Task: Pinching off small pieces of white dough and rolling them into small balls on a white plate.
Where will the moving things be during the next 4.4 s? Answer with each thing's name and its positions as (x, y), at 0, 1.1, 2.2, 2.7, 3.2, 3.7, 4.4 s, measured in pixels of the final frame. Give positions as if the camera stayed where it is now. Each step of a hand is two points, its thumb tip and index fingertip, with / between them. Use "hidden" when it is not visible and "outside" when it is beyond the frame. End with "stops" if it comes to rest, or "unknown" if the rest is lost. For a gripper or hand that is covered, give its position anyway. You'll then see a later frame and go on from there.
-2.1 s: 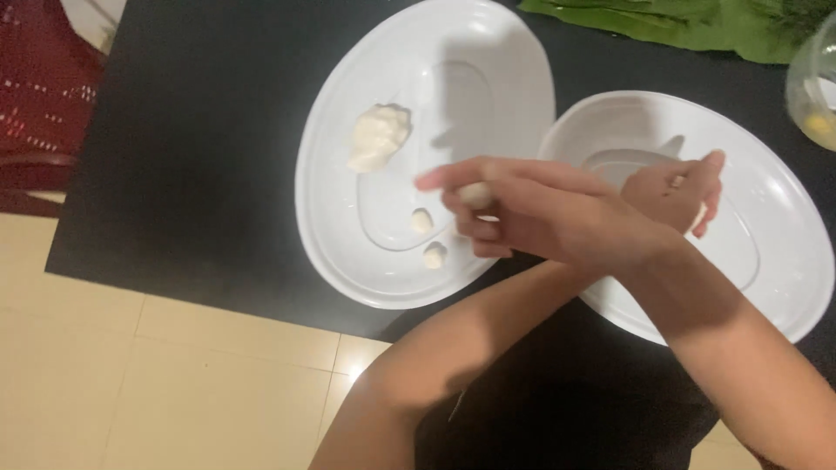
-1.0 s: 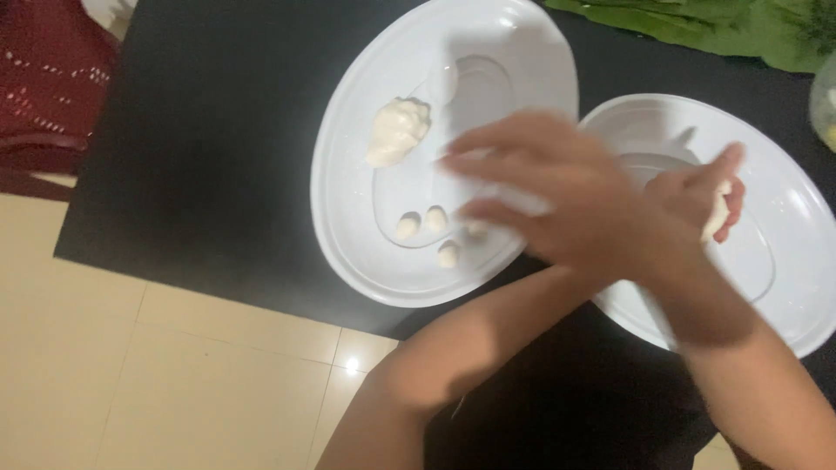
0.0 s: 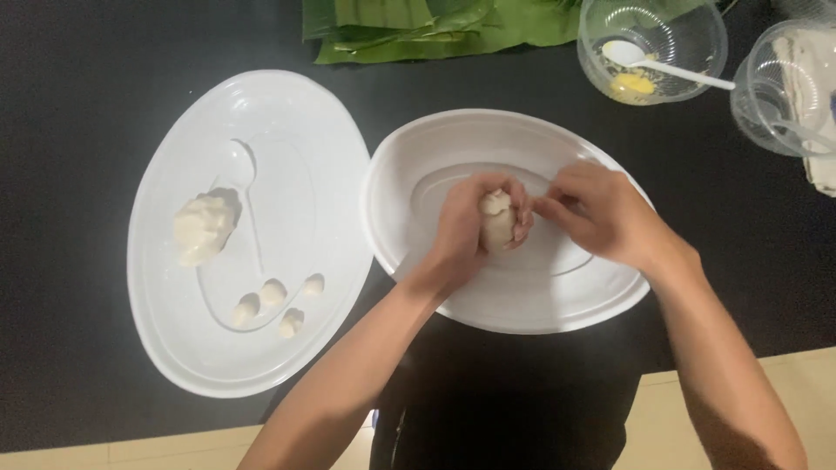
large lump of white dough: (496, 221) (502, 184) (503, 229) (517, 241) (517, 233) (498, 208) (499, 206)
left hand: (504, 172)/(520, 203) (551, 194)/(533, 169) (542, 186)/(512, 242) (514, 238)/(504, 248) (540, 208)/(503, 242) (527, 183)/(511, 236) (532, 181)/(514, 234)
right hand: (539, 196)/(554, 213) (604, 113)/(580, 164) (597, 180)/(561, 181) (520, 286)/(558, 211) (561, 183)/(590, 212) (629, 99)/(622, 163) (622, 105)/(630, 149)

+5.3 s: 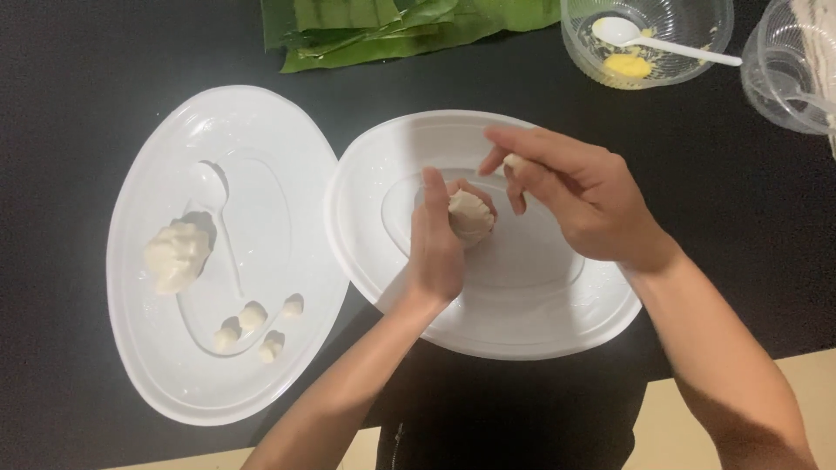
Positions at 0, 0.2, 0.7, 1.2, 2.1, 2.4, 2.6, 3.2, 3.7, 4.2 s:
small white dough ball: (513, 163) (518, 176) (512, 186) (506, 197) (584, 131) (613, 123) (599, 110) (593, 86) (588, 125) (573, 116)
left hand: (428, 168)/(491, 224) (435, 170)/(496, 228) (491, 188)/(503, 225) (474, 190)/(491, 243) (444, 158)/(460, 221) (458, 162)/(462, 230) (472, 168)/(473, 225) (482, 169)/(476, 225) (479, 171)/(471, 224) (481, 169)/(479, 227)
right hand: (520, 172)/(489, 134) (507, 186)/(498, 143) (495, 206)/(492, 159) (496, 210)/(491, 191) (602, 132)/(557, 128) (648, 96)/(592, 130) (613, 101)/(584, 89) (591, 93)/(564, 65) (605, 120)/(558, 97) (593, 112)/(546, 96)

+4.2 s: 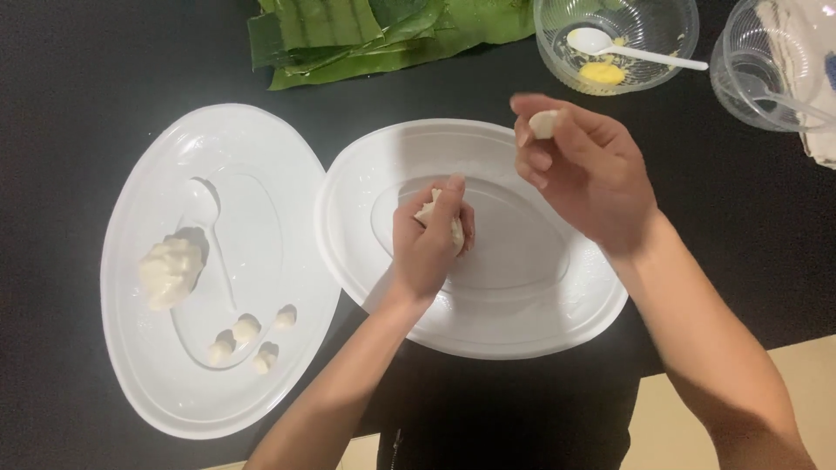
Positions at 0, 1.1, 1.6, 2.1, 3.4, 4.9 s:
large lump of white dough: (448, 225) (446, 227) (447, 226) (447, 226) (445, 219) (469, 193)
small white dough ball: (543, 124) (548, 127) (540, 136) (553, 125) (563, 118) (192, 342)
left hand: (460, 177)/(461, 233) (452, 178)/(461, 226) (452, 178)/(458, 222) (455, 180)/(461, 226) (472, 199)/(479, 230) (476, 202)/(458, 170)
right hand: (561, 120)/(517, 107) (547, 127)/(520, 118) (546, 131)/(516, 115) (569, 102)/(525, 134) (552, 120)/(519, 73) (504, 124)/(508, 138)

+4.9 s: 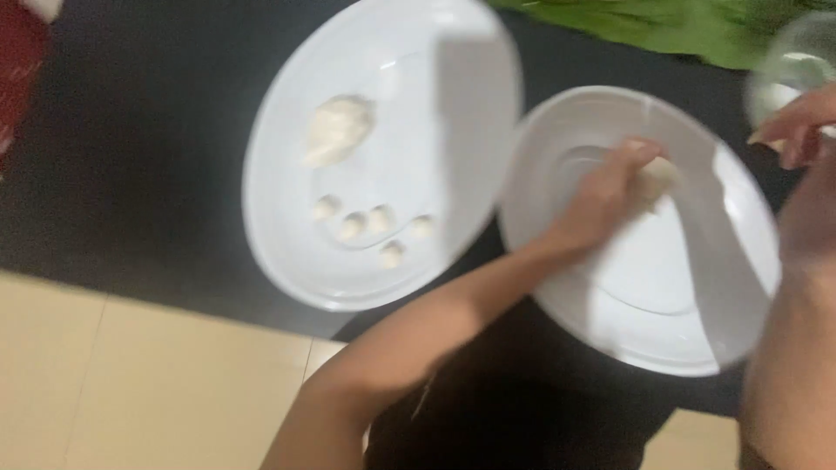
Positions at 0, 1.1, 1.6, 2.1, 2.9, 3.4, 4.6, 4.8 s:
large lump of white dough: (653, 180) (666, 197) (681, 214) (666, 237) (682, 218) hidden (684, 213) (681, 218)
small white dough ball: hidden hidden hidden hidden (751, 206) (739, 201) outside hidden
left hand: (651, 191)/(658, 154) (736, 203)/(719, 193) (726, 193)/(689, 242) (666, 243)/(659, 238) (735, 221)/(685, 229) (781, 198)/(735, 238) (710, 154)/(686, 224) (702, 155)/(675, 232)
right hand: (829, 123)/(767, 142) outside/(744, 185) (809, 194)/(734, 200) (674, 250)/(701, 225) (778, 175)/(733, 233) (740, 191)/(714, 237) outside/(824, 164) outside

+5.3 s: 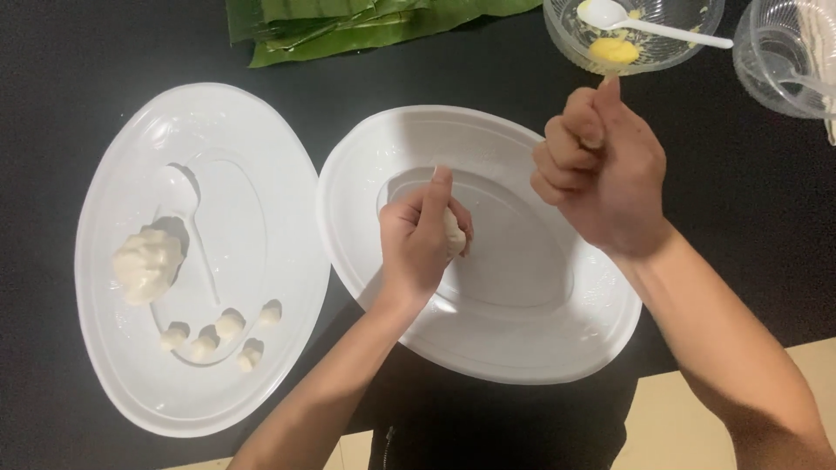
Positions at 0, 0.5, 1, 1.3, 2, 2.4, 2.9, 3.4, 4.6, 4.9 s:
large lump of white dough: (453, 235) (455, 233) (458, 235) (447, 220) (428, 193) (418, 179) (413, 193) (423, 190) (427, 209) (429, 215)
small white dough ball: hidden hidden (550, 128) (444, 199) (259, 321) (164, 384) (162, 379) stops
left hand: (445, 173)/(455, 245) (447, 170)/(464, 241) (452, 172)/(469, 243) (461, 195)/(473, 239) (424, 199)/(462, 200) (424, 188)/(417, 157) (421, 202)/(422, 169) (426, 185)/(434, 180) (468, 208)/(452, 198) (458, 199)/(443, 239)
right hand: (612, 79)/(599, 144) (589, 83)/(605, 159) (567, 112)/(510, 92) (574, 107)/(571, 165) (269, 375)/(266, 372) (67, 444)/(65, 440) (63, 439)/(63, 437) (96, 422)/(61, 408) (213, 373)/(208, 342) (490, 248)/(541, 282)

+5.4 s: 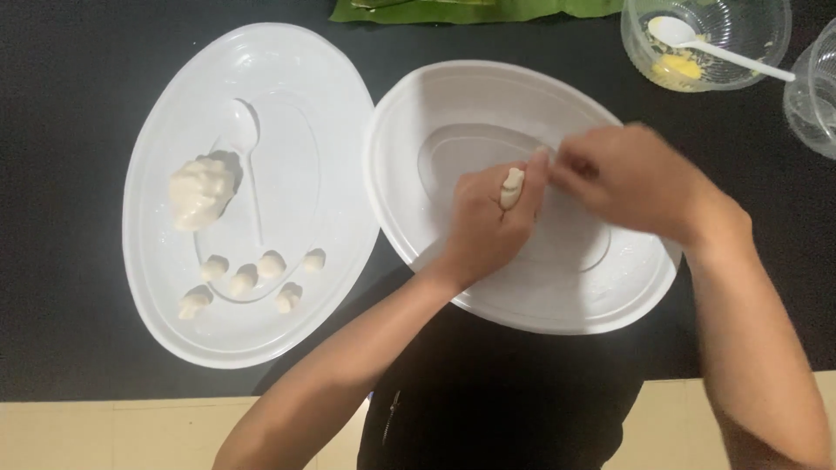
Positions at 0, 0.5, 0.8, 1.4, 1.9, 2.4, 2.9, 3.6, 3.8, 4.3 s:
large lump of white dough: (512, 188) (520, 190) (538, 209) (521, 197) (514, 186) (514, 186) (515, 185) (526, 176) (513, 165) (520, 174)
small white dough ball: hidden hidden hidden (600, 154) (616, 127) (633, 98) (635, 87) (614, 111) (629, 105) (634, 112)
left hand: (542, 161)/(518, 213) (547, 162)/(520, 208) (559, 207)/(523, 220) (533, 176)/(514, 213) (546, 163)/(513, 209) (546, 161)/(521, 213) (547, 159)/(527, 214) (517, 123)/(543, 174) (534, 135)/(532, 179) (549, 162)/(530, 187)
right hand: (548, 173)/(583, 187) (536, 214)/(561, 195) (502, 230)/(542, 195) (627, 128)/(598, 190) (636, 79)/(623, 130) (656, 66)/(625, 102) (651, 75)/(621, 89) (623, 98)/(580, 112) (659, 87)/(613, 46) (628, 110)/(610, 98)

